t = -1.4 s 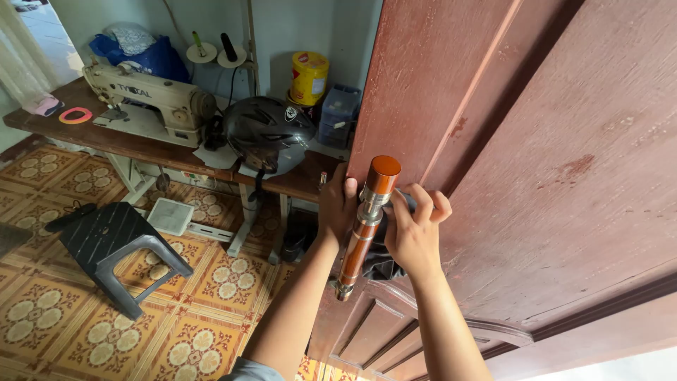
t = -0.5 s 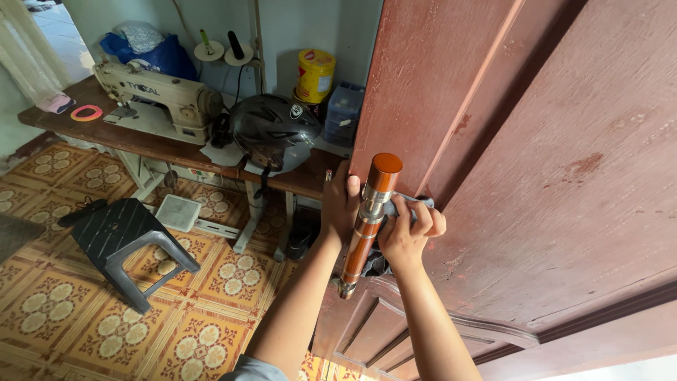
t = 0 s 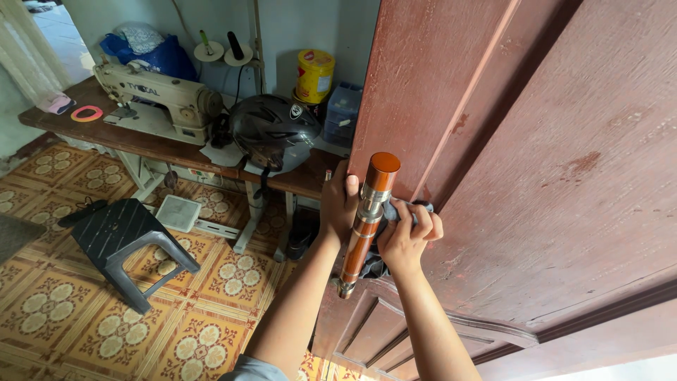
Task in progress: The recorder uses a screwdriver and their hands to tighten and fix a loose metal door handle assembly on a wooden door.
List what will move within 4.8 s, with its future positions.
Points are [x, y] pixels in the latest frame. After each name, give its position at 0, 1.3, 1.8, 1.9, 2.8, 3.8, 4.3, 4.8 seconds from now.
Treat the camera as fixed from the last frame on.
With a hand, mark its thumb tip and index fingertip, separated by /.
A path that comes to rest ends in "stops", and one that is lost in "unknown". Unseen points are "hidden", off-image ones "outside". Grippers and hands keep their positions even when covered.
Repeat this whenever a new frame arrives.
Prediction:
reddish-brown wooden door with bar handle: [499, 180] [495, 185] [480, 186] [475, 189] [447, 187] [427, 197] [415, 188] [409, 185]
dark grey cloth: [382, 235] [378, 243] [375, 243] [372, 244] [350, 248] [343, 240] [336, 230] [332, 219]
left hand: [354, 175]/[361, 166] [350, 174]/[358, 164] [347, 172]/[354, 160] [346, 175]/[353, 160] [350, 206]/[350, 198] [342, 211]/[346, 209] [335, 208]/[329, 207] [328, 207]/[321, 207]
right hand: [398, 216]/[395, 202] [401, 223]/[394, 204] [382, 219]/[386, 210] [380, 218]/[385, 212] [379, 224]/[379, 217] [371, 243]/[387, 229] [356, 252]/[381, 224] [344, 226]/[349, 224]

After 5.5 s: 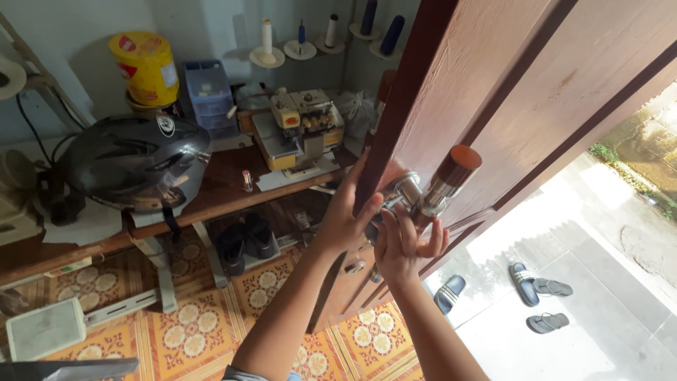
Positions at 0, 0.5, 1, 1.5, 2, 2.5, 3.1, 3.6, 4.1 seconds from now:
reddish-brown wooden door with bar handle: [471, 143] [463, 144] [449, 136] [459, 150] [453, 145] [452, 143] [456, 145] [458, 139] [460, 140]
dark grey cloth: [383, 217] [373, 223] [378, 209] [387, 201] [383, 198] [380, 201] [386, 200] [387, 201] [380, 208]
left hand: [382, 196]/[369, 152] [383, 196]/[376, 155] [382, 183]/[374, 161] [390, 187]/[379, 164] [388, 185]/[375, 163] [384, 187]/[373, 165] [383, 188]/[373, 164] [383, 187]/[373, 165] [396, 171]/[391, 136]
right hand: [385, 222]/[386, 213] [379, 221]/[383, 216] [388, 208]/[394, 203] [392, 198]/[397, 192] [394, 190]/[397, 184] [384, 196]/[389, 193] [388, 194]/[390, 192] [386, 191]/[401, 189] [383, 204]/[384, 198]

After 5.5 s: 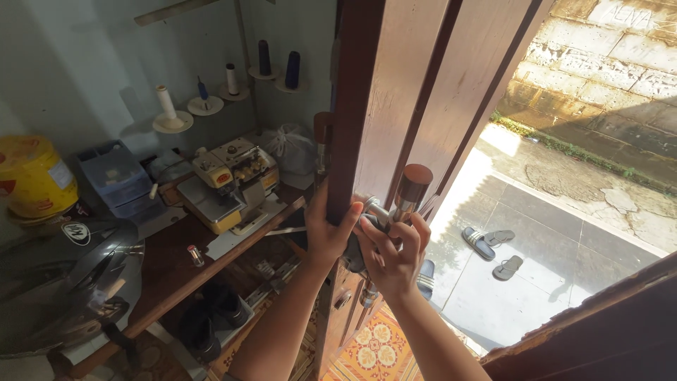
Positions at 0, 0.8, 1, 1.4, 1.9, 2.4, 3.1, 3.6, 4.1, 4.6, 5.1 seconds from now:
right hand: [359, 232]/[364, 224] [358, 232]/[366, 228] [359, 231]/[369, 214] [359, 221]/[375, 212] [356, 234]/[362, 227] [357, 223]/[370, 223] [353, 228]/[369, 234] stops

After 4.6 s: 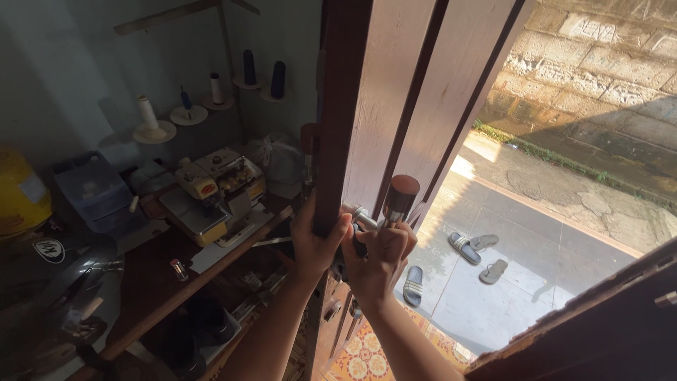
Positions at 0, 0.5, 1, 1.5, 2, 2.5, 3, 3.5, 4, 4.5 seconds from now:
dark grey cloth: [349, 250] [346, 253] [348, 250] [345, 256] [343, 259] [340, 261] [350, 255] [344, 250] stops
left hand: [347, 215]/[337, 191] [347, 215]/[334, 189] [346, 216]/[334, 193] [348, 213]/[334, 186] [346, 216]/[323, 183] [346, 219]/[323, 187] [346, 216]/[322, 186] [345, 217]/[327, 189] [345, 220]/[330, 198] [345, 223]/[327, 195]

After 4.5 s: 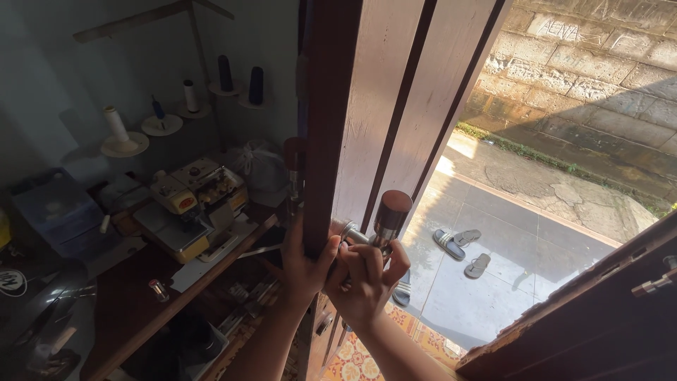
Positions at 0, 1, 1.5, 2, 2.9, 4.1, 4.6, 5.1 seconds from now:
left hand: [337, 238]/[316, 210] [337, 239]/[310, 208] [338, 240]/[312, 209] [332, 262]/[310, 207] [336, 256]/[309, 208] [336, 248]/[319, 215] [333, 255]/[313, 213] [333, 249]/[307, 208]
right hand: [348, 257]/[343, 256] [338, 252]/[346, 254] [342, 251]/[348, 252] [346, 248]/[349, 250] [341, 244]/[346, 241] [344, 246]/[349, 244] [342, 258]/[346, 243] [342, 252]/[344, 243]

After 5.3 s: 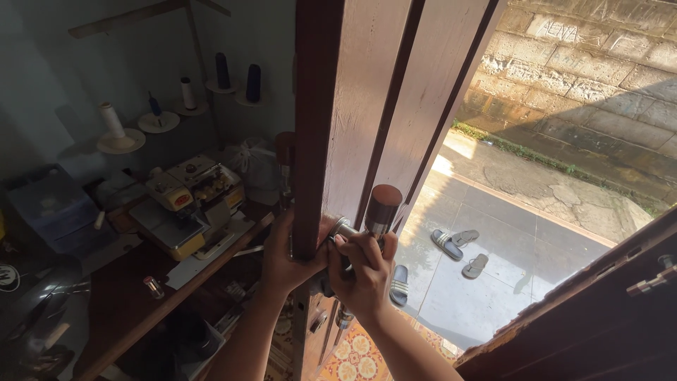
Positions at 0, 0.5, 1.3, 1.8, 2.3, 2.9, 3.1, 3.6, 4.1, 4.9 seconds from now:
dark grey cloth: [328, 275] [328, 278] [328, 275] [328, 279] [327, 279] [329, 276] [329, 276] [331, 278] [332, 280] [340, 268]
left hand: [328, 248]/[299, 205] [326, 250]/[299, 208] [325, 259]/[300, 212] [336, 259]/[311, 211] [330, 253]/[308, 210] [329, 252]/[308, 212] [326, 251]/[304, 211] [332, 253]/[306, 211] [332, 256]/[310, 213] [335, 257]/[305, 207]
right hand: [335, 246]/[338, 244] [337, 247]/[340, 240] [337, 242]/[340, 239] [335, 248]/[340, 242] [335, 248]/[339, 243] [338, 248]/[340, 245] [341, 245]/[343, 245] [341, 247]/[344, 245] [340, 251]/[341, 244] [344, 252]/[399, 251]

